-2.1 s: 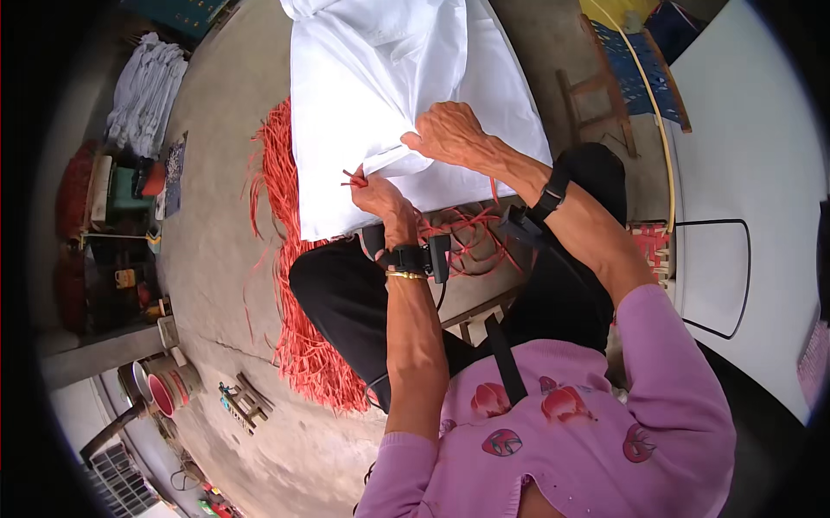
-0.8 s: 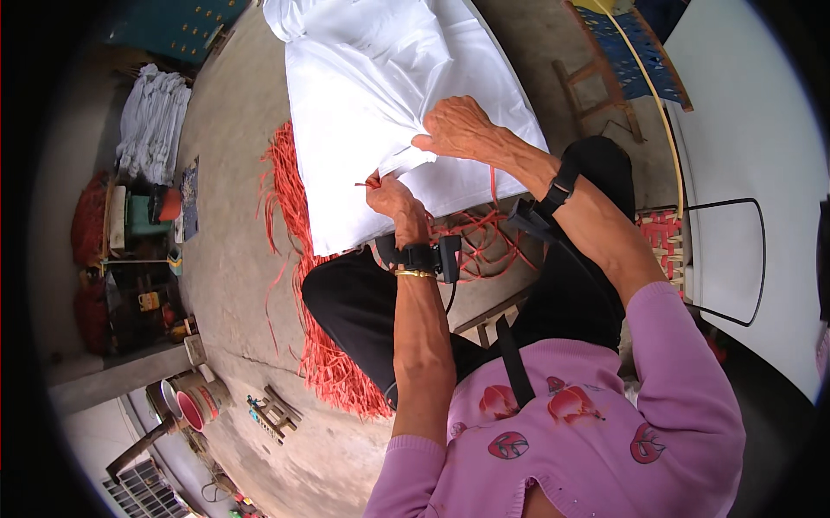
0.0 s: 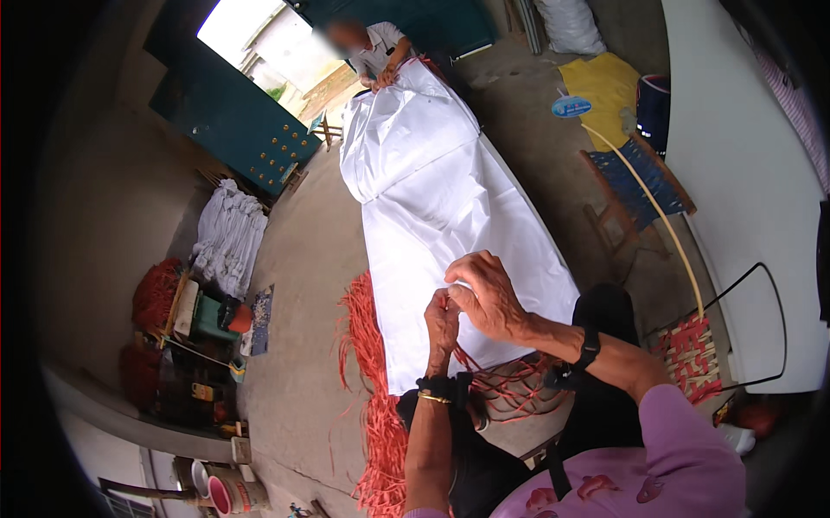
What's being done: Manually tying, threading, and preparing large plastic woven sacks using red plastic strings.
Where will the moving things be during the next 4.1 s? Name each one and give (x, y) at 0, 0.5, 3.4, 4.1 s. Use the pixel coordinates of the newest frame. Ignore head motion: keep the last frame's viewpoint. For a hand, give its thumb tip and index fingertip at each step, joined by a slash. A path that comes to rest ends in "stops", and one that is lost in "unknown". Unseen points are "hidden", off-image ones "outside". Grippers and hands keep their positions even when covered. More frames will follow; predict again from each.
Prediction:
white woven sack: (421, 188) (421, 185) (423, 189) (396, 140)
bunch of red plastic strings: (486, 378) (482, 374) (470, 370) (463, 371)
red plastic string: hidden hidden (509, 339) (348, 147)
long bamboo stick: (661, 214) (661, 214) (642, 190) (438, 123)
left hand: (456, 299)/(457, 293) (459, 297)/(458, 286) (388, 304)/(392, 313) (408, 311)/(410, 309)

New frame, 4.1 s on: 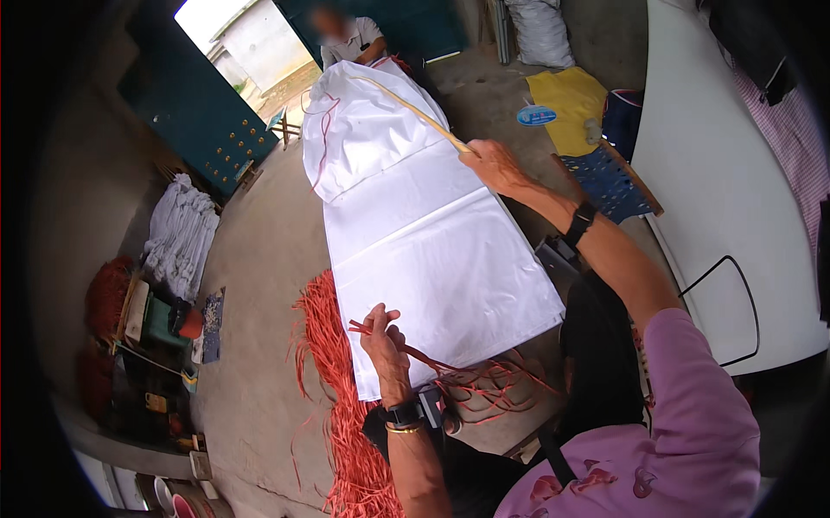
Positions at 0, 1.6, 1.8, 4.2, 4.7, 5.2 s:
white woven sack: (370, 129) (352, 184) stops
bunch of red plastic strings: (441, 369) (412, 474) (412, 481) (413, 517) outside (458, 427)
large metal needle: hidden (671, 328) (658, 319) hidden hidden (626, 350)
long bamboo stick: (418, 113) (590, 221) stops
left hand: (381, 307)/(381, 305) outside outside outside outside/(458, 504) (391, 377)/(415, 363)
right hand: (467, 152)/(478, 157) (741, 381)/(752, 254) (735, 388)/(741, 270) unknown

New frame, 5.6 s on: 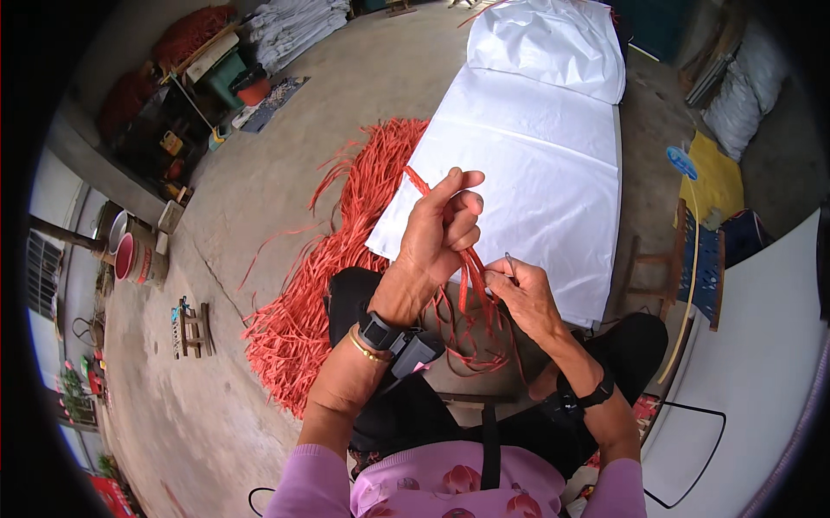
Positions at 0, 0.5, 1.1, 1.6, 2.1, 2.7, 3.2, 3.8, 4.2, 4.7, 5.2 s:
white woven sack: (519, 175) (519, 175) (519, 175) (519, 175) (519, 175) (519, 175) (518, 211) (531, 207) (539, 185) (529, 186) (524, 181)
bunch of red plastic strings: (471, 285) (461, 305) (458, 307) (474, 311) (476, 314) (481, 319) (487, 336) (502, 329) (507, 331) (507, 323) (500, 324)
red plastic string: (490, 298) (518, 240) (476, 247) (507, 248) (491, 269) (555, 325) (560, 332) (580, 299) (577, 295) (524, 292) (549, 291)
large metal needle: (510, 264) (540, 237) (521, 243) (520, 240) (510, 247) (579, 245) (566, 285) (598, 248) (592, 236) (542, 227) (554, 237)
left hand: (451, 169)/(476, 180) (467, 209)/(479, 220) (475, 209)/(483, 214) (511, 247)/(513, 254) (496, 231)/(499, 238) (511, 240)/(511, 245) (521, 296)/(521, 291) (540, 269)/(539, 259) (552, 245)/(547, 235) (533, 228)/(529, 247) (521, 233)/(511, 240)
right hand: (488, 274)/(486, 278) (520, 245)/(517, 254) (526, 241)/(522, 256) (533, 248)/(531, 245) (517, 255)/(522, 252) (587, 253)/(581, 273) (577, 288)/(582, 299) (604, 274)/(612, 272) (589, 264)/(602, 251) (546, 257)/(551, 246) (571, 254)/(571, 252)

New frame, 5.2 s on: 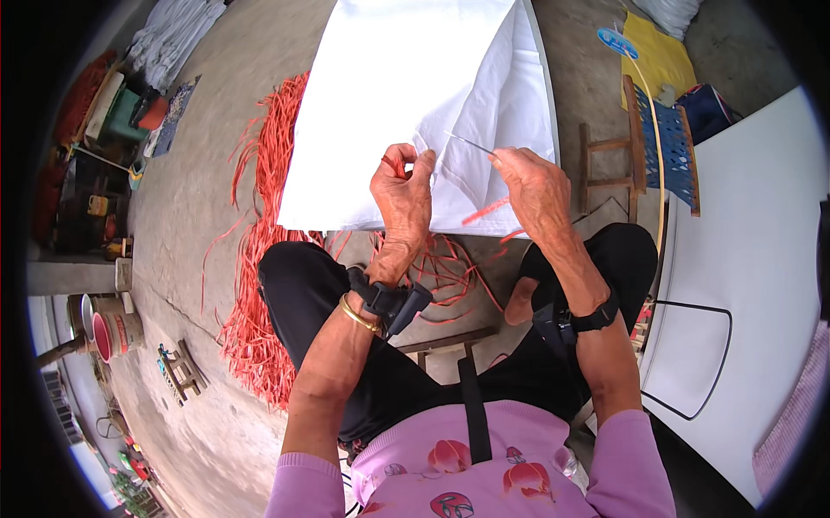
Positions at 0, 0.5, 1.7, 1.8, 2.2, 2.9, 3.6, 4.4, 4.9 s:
white woven sack: (415, 91) (431, 103) (391, 102) (395, 97) (391, 85) (381, 93) (379, 85) (386, 89) (400, 81)
bunch of red plastic strings: (438, 265) (449, 273) (424, 273) (423, 269) (429, 273) (415, 275) (406, 273) (432, 274) (439, 270)
red plastic string: (486, 211) (494, 206) (471, 210) (480, 213) (460, 193) (447, 212) (468, 200) (453, 208) (455, 199)
large metal needle: (473, 145) (473, 150) (442, 144) (450, 158) (420, 129) (415, 144) (411, 157) (405, 151) (401, 147)
left hand: (431, 152)/(422, 164) (477, 195)/(477, 180) (409, 183)/(404, 164) (392, 173)/(388, 160) (435, 179)/(435, 160) (392, 180)/(397, 166) (356, 172)/(352, 162) (399, 167)/(394, 158) (424, 180)/(410, 163)
right hand: (501, 160)/(501, 157) (496, 150)/(515, 179) (469, 143)/(500, 177) (468, 152)/(507, 182) (444, 132)/(459, 171) (429, 150)/(472, 179) (426, 153)/(477, 165) (413, 159)/(464, 169) (420, 145)/(461, 162)

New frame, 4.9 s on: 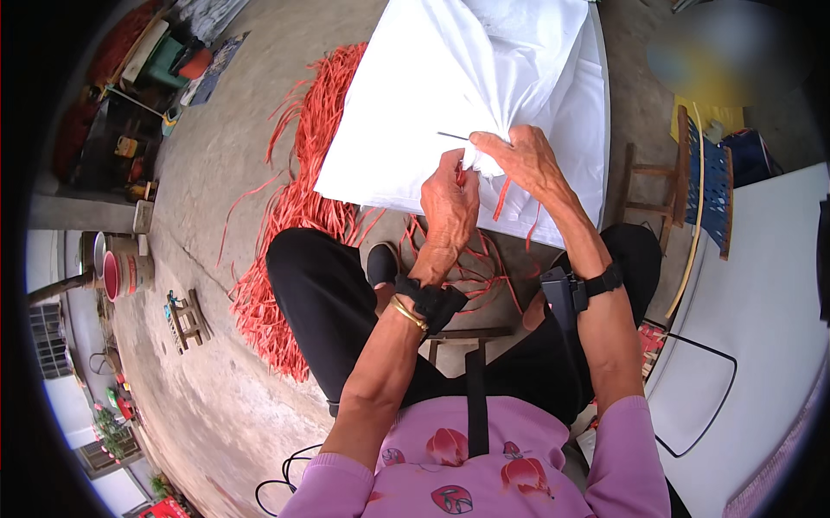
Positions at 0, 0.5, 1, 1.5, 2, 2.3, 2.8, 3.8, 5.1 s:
white woven sack: (473, 71) (480, 77) (480, 76) (489, 78) (496, 80) (488, 81) (487, 63) (493, 35) (495, 43)
bunch of red plastic strings: (473, 265) (471, 263) (471, 260) (473, 267) (464, 253) (468, 255) (452, 258) (449, 231) (458, 239)
red plastic string: (502, 198) (518, 201) (506, 211) (516, 204) (516, 205) (530, 207) (511, 209) (499, 178) (555, 122)
large metal needle: (456, 136) (459, 134) (462, 132) (465, 131) (470, 128) (478, 135) (464, 117) (431, 77) (545, 173)
left hand: (474, 173)/(463, 153) (444, 170)/(448, 154) (453, 151)/(456, 141) (493, 174)/(481, 153) (488, 161)/(475, 148) (449, 152)/(451, 147) (471, 138)/(476, 107) (476, 113)/(470, 119) (467, 129)/(470, 133)
right hand: (477, 138)/(513, 162) (492, 146)/(525, 165) (482, 155)/(512, 165) (495, 134)/(522, 160) (504, 135)/(528, 158) (508, 141)/(539, 162) (505, 140)/(523, 145) (501, 155)/(499, 166) (560, 198)/(545, 227)

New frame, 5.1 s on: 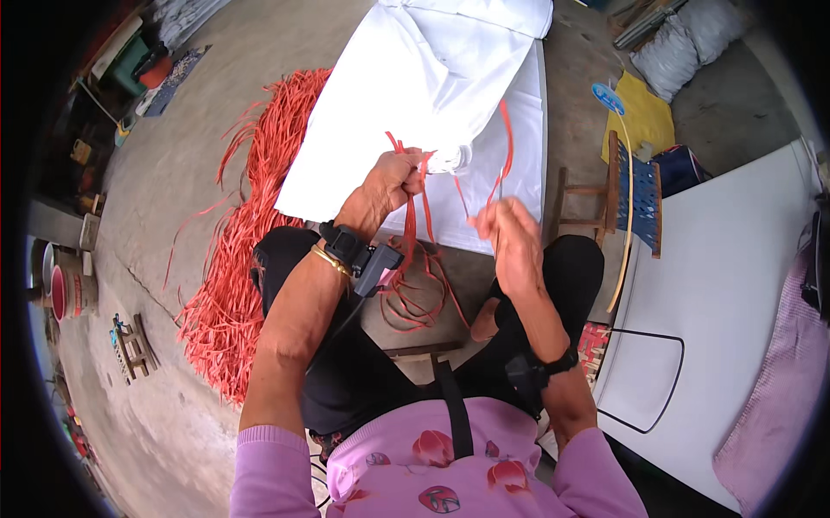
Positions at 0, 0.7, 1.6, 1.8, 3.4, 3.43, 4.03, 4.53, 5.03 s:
white woven sack: (454, 75) (460, 67) outside outside (486, 5) stops
bunch of red plastic strings: (412, 253) (384, 234) (396, 237) (388, 243) (408, 242) (414, 244) (408, 247) (387, 234) (414, 239)
red plastic string: (506, 142) (509, 160) (591, 61) (600, 47) hidden hidden hidden hidden hidden
red plastic string: hidden hidden hidden hidden hidden hidden (413, 222) (443, 201) (437, 198)
large metal needle: (497, 185) hidden hidden hidden hidden hidden (432, 217) (481, 205) (471, 212)
long bamboo stick: (630, 207) (630, 207) (583, 35) (590, 82) (632, 209) (636, 212) (636, 200) stops
left hand: (422, 152)/(424, 155) (352, 120)/(356, 126) (370, 104)/(366, 107) (371, 121)/(371, 123) (404, 136)/(414, 142) (408, 130)/(420, 136) (401, 128)/(419, 135) (342, 104)/(358, 108) (423, 146)/(434, 150)
right hand: (509, 205)/(497, 231) (620, 289)/(616, 291) (623, 111)/(621, 125) (631, 150)/(627, 163) (632, 275)/(636, 278) (637, 276)/(642, 280) (416, 238)/(420, 234) (470, 219)/(471, 224) (457, 229)/(455, 237)

